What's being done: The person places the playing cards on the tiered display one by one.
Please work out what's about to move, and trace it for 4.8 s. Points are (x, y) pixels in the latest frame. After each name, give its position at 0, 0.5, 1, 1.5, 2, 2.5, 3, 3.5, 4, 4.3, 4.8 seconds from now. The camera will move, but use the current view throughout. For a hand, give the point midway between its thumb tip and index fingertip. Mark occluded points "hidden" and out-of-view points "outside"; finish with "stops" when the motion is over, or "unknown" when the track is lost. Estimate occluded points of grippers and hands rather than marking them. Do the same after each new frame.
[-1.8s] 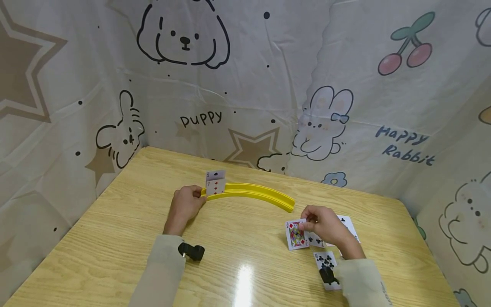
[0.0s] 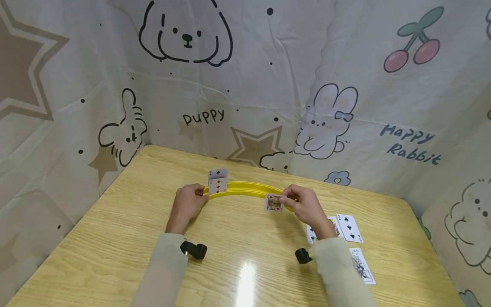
jack of diamonds playing card: (274, 203) (265, 197) (260, 190) (251, 181) (244, 176) stops
right hand: (279, 198) (271, 192) (266, 186) (257, 178) (250, 174) (247, 174) (246, 174) (247, 173) (252, 171) (261, 176) (274, 185)

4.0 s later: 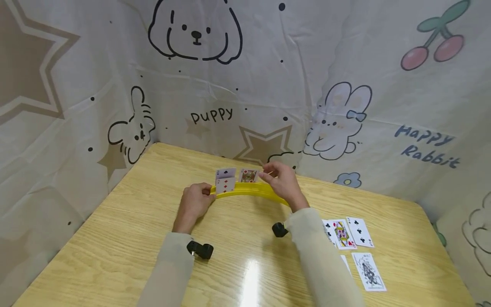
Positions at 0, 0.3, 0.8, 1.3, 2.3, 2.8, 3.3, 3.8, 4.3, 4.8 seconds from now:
right hand: (260, 171) (269, 176) (282, 186) (296, 194) (318, 204) (325, 211) (327, 219) (327, 222) stops

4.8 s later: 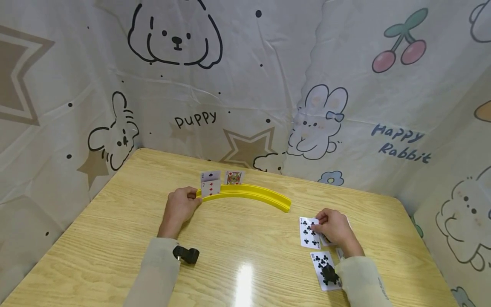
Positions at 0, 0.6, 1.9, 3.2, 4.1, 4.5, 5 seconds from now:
eight of clubs playing card: (310, 233) (310, 230) (296, 215) (264, 200) (243, 190) (237, 186) (235, 186)
right hand: (311, 221) (310, 217) (303, 206) (271, 194) (250, 185) (245, 181) (242, 181)

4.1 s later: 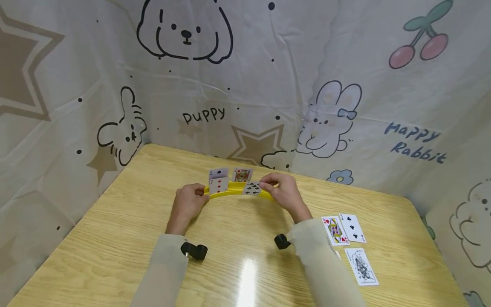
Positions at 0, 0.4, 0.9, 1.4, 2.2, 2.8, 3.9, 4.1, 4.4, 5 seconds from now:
eight of clubs playing card: (252, 188) (246, 185) (244, 184) stops
right hand: (259, 183) (253, 179) (250, 179) (248, 180) (248, 180) (253, 180) (272, 193) (275, 196) (281, 202) (292, 214)

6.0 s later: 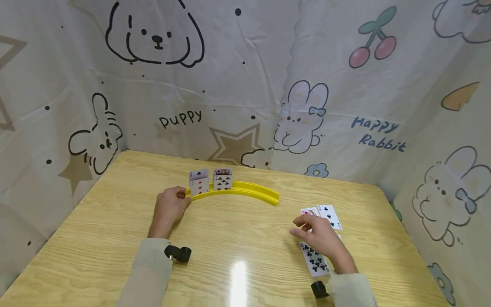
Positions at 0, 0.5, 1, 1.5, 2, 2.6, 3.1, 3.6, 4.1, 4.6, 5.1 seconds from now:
ten of clubs playing card: (315, 259) (315, 259) (315, 259) (315, 259) (315, 259) (315, 257) (314, 259) (314, 256) (310, 242) (300, 226) (289, 213)
right hand: (291, 224) (300, 230) (304, 237) (310, 241) (311, 243) (312, 244) (309, 244) (309, 240) (308, 228) (304, 215) (295, 208)

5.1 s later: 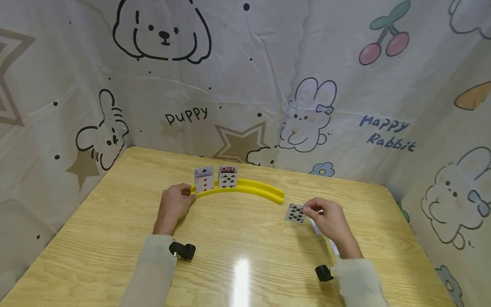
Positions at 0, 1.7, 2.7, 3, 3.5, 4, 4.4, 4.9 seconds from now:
ten of clubs playing card: (296, 213) (266, 183) (253, 174) stops
right hand: (301, 207) (271, 180) (258, 171) (256, 171) (255, 171) (255, 170) (257, 170) (273, 176)

